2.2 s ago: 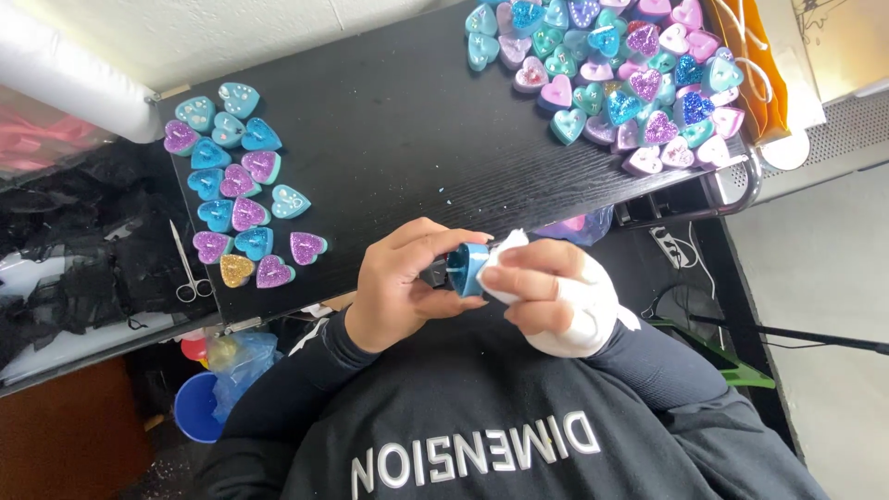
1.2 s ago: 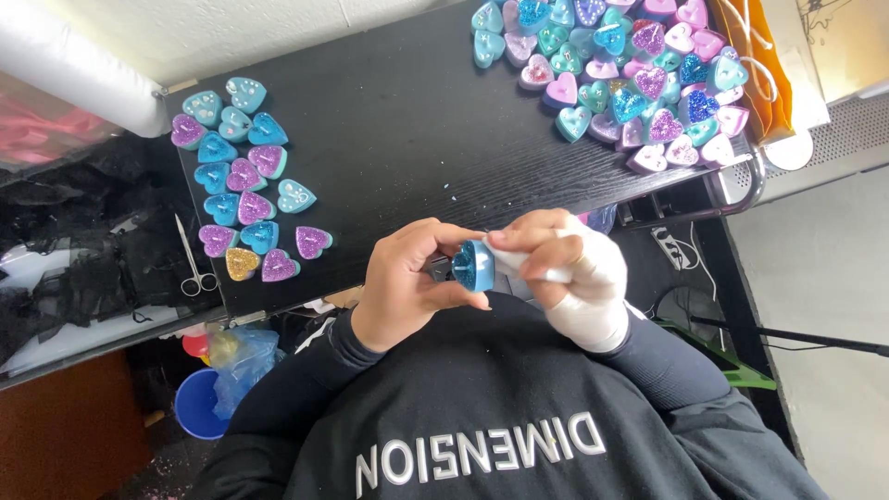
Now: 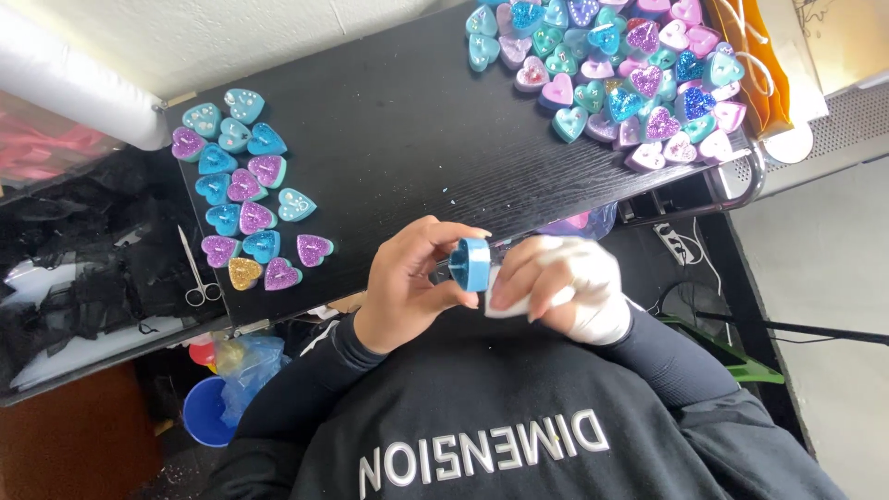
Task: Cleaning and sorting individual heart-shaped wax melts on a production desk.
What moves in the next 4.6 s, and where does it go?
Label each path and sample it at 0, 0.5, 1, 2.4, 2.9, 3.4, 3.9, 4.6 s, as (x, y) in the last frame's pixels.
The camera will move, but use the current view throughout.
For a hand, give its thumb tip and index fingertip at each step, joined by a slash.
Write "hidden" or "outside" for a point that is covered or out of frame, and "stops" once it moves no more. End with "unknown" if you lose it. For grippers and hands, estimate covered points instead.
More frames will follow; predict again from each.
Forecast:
white wiping cloth: (511, 294) (517, 266) (536, 264) (511, 225) (508, 248) (522, 254) (500, 274) (489, 272)
blue glitter wax heart: (471, 264) (468, 247) (472, 245) (465, 247) (462, 258) (456, 270) (431, 233) (452, 237)
left hand: (480, 305)/(479, 235) (482, 285)/(481, 223) (482, 285)/(481, 223) (456, 266)/(451, 239) (458, 293)/(461, 246) (445, 308)/(463, 254) (446, 270)/(427, 219) (481, 285)/(432, 226)
right hand: (539, 313)/(544, 314) (509, 268)/(516, 269) (575, 274)/(567, 276) (495, 268)/(499, 272) (505, 278)/(530, 274) (524, 245)/(526, 230) (508, 257)/(504, 246) (479, 232)/(446, 230)

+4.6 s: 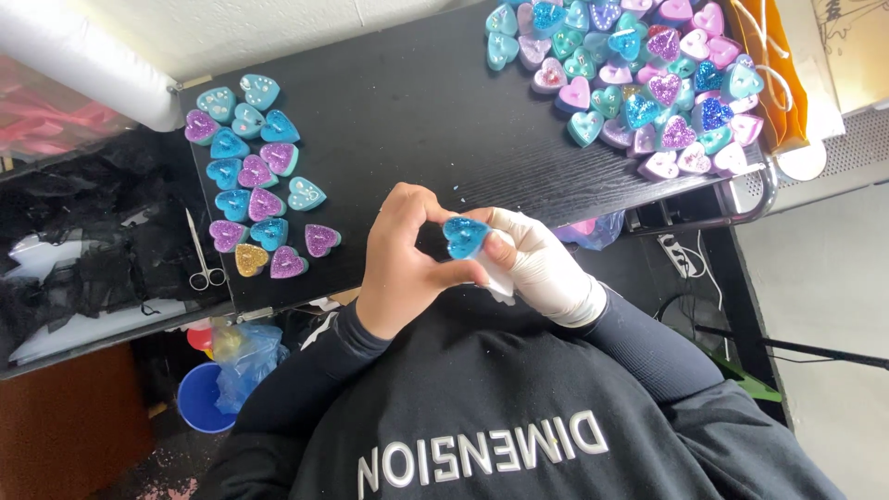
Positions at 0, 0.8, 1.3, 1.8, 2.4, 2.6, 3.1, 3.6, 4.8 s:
white wiping cloth: (499, 272) (511, 256) (517, 221) (534, 257) (488, 254) (483, 268) (502, 220) (506, 202) (531, 210)
blue glitter wax heart: (464, 236) (459, 240) (474, 223) (459, 221) (465, 227) (465, 230) (458, 229) (358, 243) (213, 159)
left hand: (492, 285)/(444, 224) (461, 275)/(472, 215) (483, 261)/(480, 203) (457, 254)/(468, 196) (454, 248)/(484, 214) (435, 247)/(482, 211) (455, 266)/(466, 208) (373, 262)/(344, 217) (226, 165)/(180, 138)
right hand: (492, 232)/(456, 228) (509, 229)/(481, 214) (527, 234)/(548, 221) (555, 277)/(569, 282) (483, 284)/(496, 278) (479, 280)/(480, 272) (517, 208)/(499, 159) (530, 195)/(516, 144) (552, 204)/(536, 163)

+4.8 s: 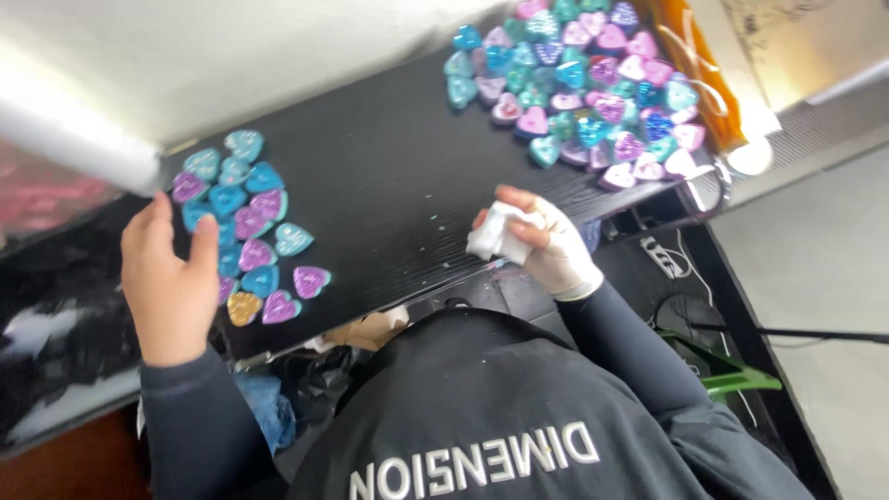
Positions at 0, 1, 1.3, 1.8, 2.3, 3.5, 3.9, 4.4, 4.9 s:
white wiping cloth: (500, 233) (620, 265) (591, 234) (523, 234) (485, 267) (466, 288) (465, 281) (486, 263) (481, 259)
blue glitter wax heart: (593, 129) (620, 125) (586, 205) (486, 232) (443, 246) (420, 292) (436, 278) (449, 265) (480, 267)
left hand: (211, 223)/(167, 203) (627, 147)/(615, 109) (595, 228)/(580, 185) (498, 251)/(475, 214) (456, 271)/(435, 225) (441, 319)/(417, 266) (461, 317)/(447, 248) (485, 301)/(456, 240) (498, 305)/(470, 246)
right hand: (517, 226)/(500, 190) (626, 256)/(617, 245) (602, 221)/(591, 188) (532, 237)/(511, 205) (495, 276)/(470, 246) (452, 290)/(453, 272) (458, 302)/(457, 294) (495, 252)/(466, 229) (514, 270)/(451, 238)

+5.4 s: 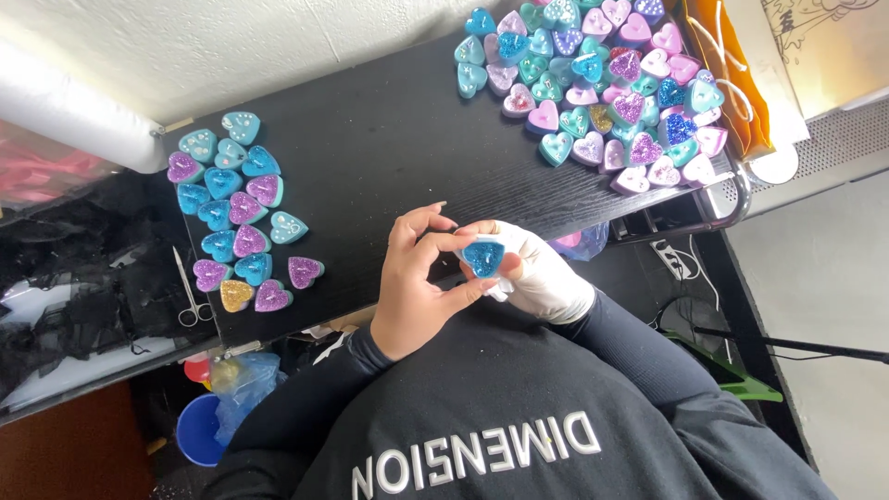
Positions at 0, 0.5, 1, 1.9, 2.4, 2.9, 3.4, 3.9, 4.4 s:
white wiping cloth: (493, 282) (501, 237) (479, 267) (513, 236) (513, 235) (517, 231) (600, 271) (620, 276) (597, 234)
blue glitter wax heart: (483, 257) (444, 247) (454, 258) (331, 219) (307, 191) (320, 181) stops
purple glitter and mint wax heart: (645, 149) (645, 149) (645, 149) hidden hidden hidden hidden (641, 153) (572, 220)
left hand: (493, 284)/(470, 242) (461, 274)/(435, 225) (466, 279)/(457, 249) (348, 233)/(328, 208) (329, 199)/(299, 187) (328, 198)/(298, 163) (647, 203)/(659, 152) (640, 177)/(647, 140) (573, 238)/(583, 189)
right hand: (516, 259)/(462, 239) (493, 234)/(489, 200) (464, 280)/(457, 275) (516, 242)/(492, 217) (511, 237)/(494, 213) (517, 236)/(500, 215) (589, 277)/(584, 261) (610, 281)/(602, 265) (590, 239)/(590, 207)

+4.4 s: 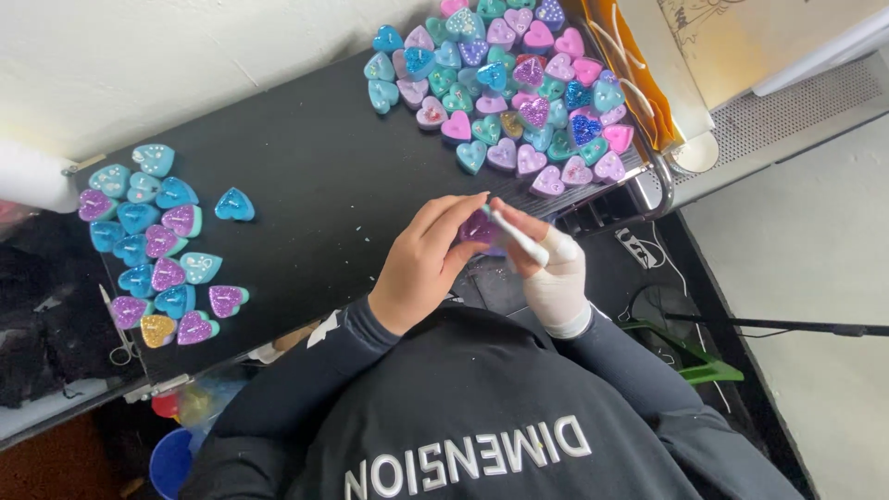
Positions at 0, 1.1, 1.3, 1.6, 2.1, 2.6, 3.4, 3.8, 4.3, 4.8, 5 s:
white wiping cloth: (517, 236) (433, 274) (429, 275) (467, 254) (416, 270) (433, 252) (426, 245) (420, 249) (407, 263) (430, 250) (432, 266)
purple glitter and mint wax heart: (479, 226) (373, 295) (374, 294) (351, 284) (373, 270) (367, 271) (372, 268) (357, 260) (363, 266) (373, 275) (381, 277)
left hand: (483, 244)/(481, 196) (388, 321)/(407, 265) (372, 322)/(411, 268) (322, 296)/(408, 263) (353, 281)/(426, 251) (362, 278)/(428, 249) (371, 270)/(424, 249) (345, 268)/(405, 247) (361, 276)/(410, 255) (412, 304)/(397, 246) (412, 296)/(398, 244)
right hand: (511, 242)/(507, 211) (407, 319)/(396, 325) (403, 318)/(388, 324) (469, 258)/(471, 240) (385, 299)/(372, 306) (409, 260)/(398, 268) (400, 265)/(384, 271) (404, 274)/(392, 271) (385, 268)/(378, 269) (430, 245)/(411, 221) (426, 297)/(392, 249)

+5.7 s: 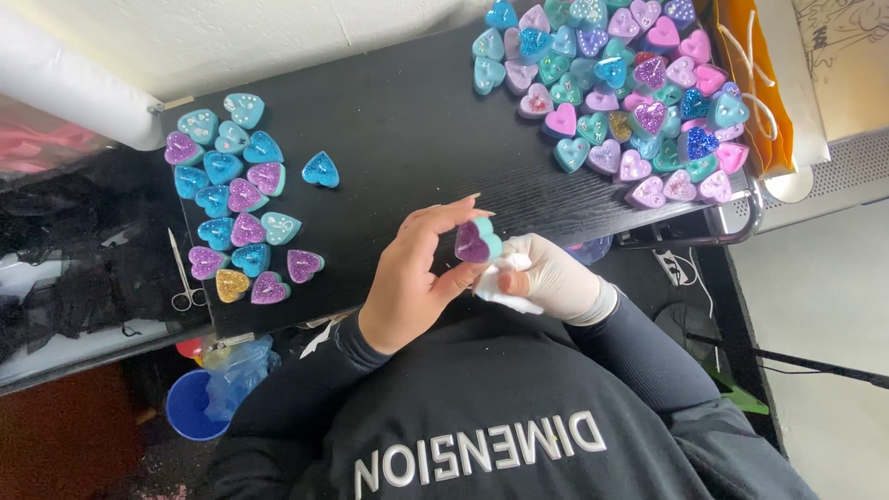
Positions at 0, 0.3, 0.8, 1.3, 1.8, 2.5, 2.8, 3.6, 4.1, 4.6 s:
white wiping cloth: (506, 281) (531, 240) (524, 260) (506, 261) (505, 244) (476, 283) (508, 254) (562, 246) (568, 242) (569, 224)
purple glitter and mint wax heart: (476, 240) (474, 254) (466, 267) (462, 268) (457, 253) (424, 253) (317, 215) (315, 192) stops
blue glitter wax heart: (535, 43) (535, 43) (535, 43) (535, 43) (535, 43) (535, 43) (535, 43) (535, 43) (540, 35) (554, 208)
left hand: (485, 265)/(473, 213) (473, 274)/(468, 209) (477, 286)/(477, 240) (470, 289)/(467, 242) (483, 272)/(454, 223) (454, 274)/(429, 220) (347, 224)/(309, 194) (531, 149)/(529, 102) (545, 52)/outside (557, 227)/(557, 159)
right hand: (506, 280)/(484, 281) (506, 239)/(508, 226) (500, 264)/(493, 264) (486, 262)/(487, 258) (501, 233)/(483, 207) (470, 272)/(456, 275) (503, 240)/(492, 237) (569, 229)/(550, 224) (574, 226)/(556, 220) (581, 196)/(534, 184)

